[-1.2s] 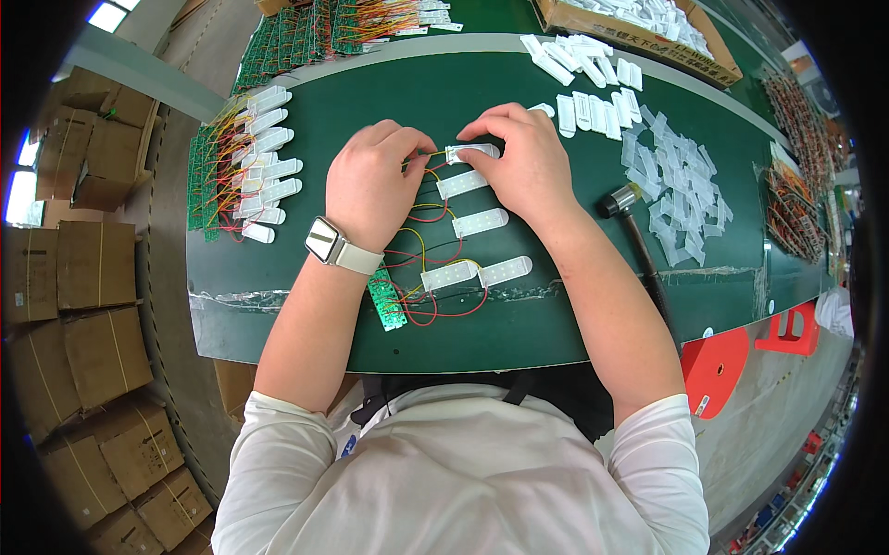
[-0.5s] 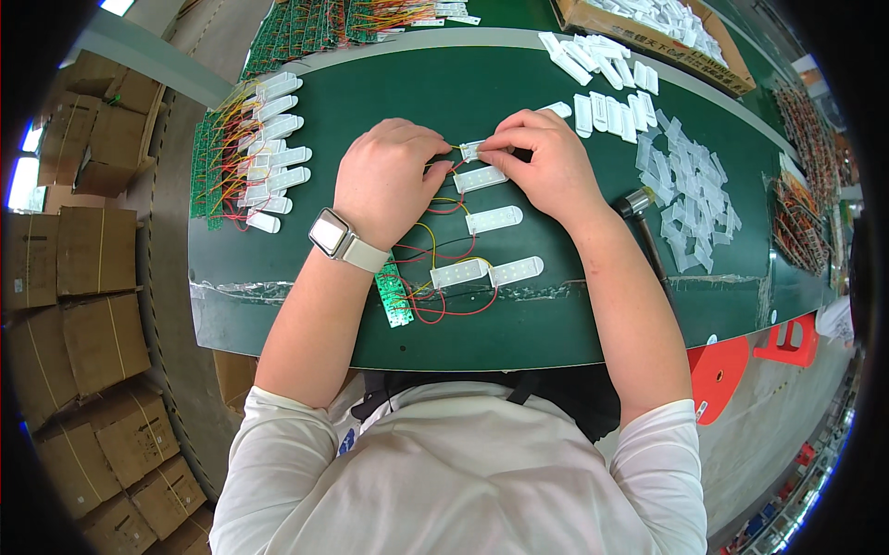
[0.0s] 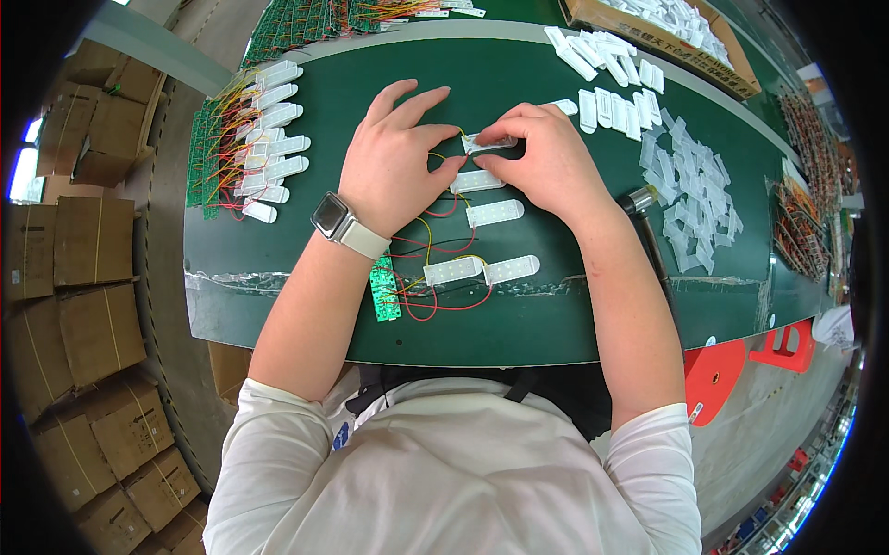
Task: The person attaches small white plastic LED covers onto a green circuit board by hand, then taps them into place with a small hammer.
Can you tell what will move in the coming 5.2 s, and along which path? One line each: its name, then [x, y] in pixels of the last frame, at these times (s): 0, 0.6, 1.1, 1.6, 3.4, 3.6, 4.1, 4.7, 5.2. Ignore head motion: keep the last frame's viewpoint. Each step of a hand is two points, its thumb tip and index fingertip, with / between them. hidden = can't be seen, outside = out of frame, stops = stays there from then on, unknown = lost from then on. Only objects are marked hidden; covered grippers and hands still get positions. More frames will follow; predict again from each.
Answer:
translucent plastic LED cover: hidden hidden hidden hidden hidden hidden [670, 146] [503, 129] [515, 128]
left hand: [450, 156]/[453, 129] [455, 158]/[452, 127] [445, 143]/[444, 119] [458, 154]/[457, 127] [447, 171]/[446, 125] [447, 170]/[445, 124] [440, 167]/[441, 124] [414, 164]/[415, 121] [462, 165]/[457, 120]
right hand: [484, 161]/[486, 143] [487, 149]/[481, 140] [487, 153]/[481, 141] [487, 152]/[481, 143] [632, 125]/[664, 96] [645, 160]/[668, 129] [659, 150]/[668, 137] [485, 146]/[490, 124] [520, 133]/[520, 122]

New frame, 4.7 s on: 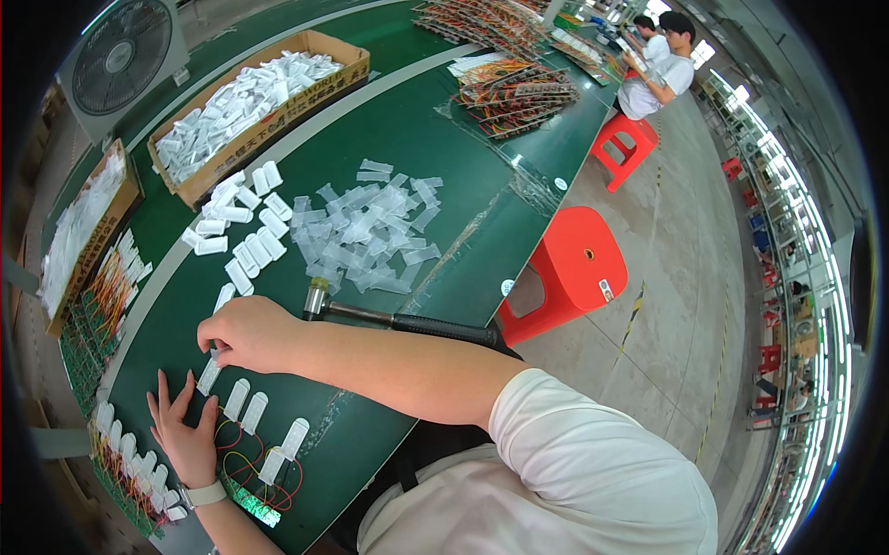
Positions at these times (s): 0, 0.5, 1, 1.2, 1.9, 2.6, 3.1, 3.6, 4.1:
translucent plastic LED cover: [215, 350] [218, 343] [219, 337] [211, 354] [216, 363] [212, 369] stops
small black-handled hammer: [393, 321] [393, 321] [393, 321] [393, 321] [393, 321] [393, 321] [406, 293] [286, 356] [250, 359]
left hand: [211, 409]/[187, 381] [227, 389]/[198, 364] [228, 388]/[200, 364] unknown
right hand: [221, 367]/[210, 351] [226, 339]/[221, 330] [230, 344]/[214, 327] [224, 359]/[208, 345] [227, 369]/[213, 355] [222, 339]/[198, 318] [458, 330]/[467, 301] [351, 380]/[346, 376] [308, 389]/[305, 381]

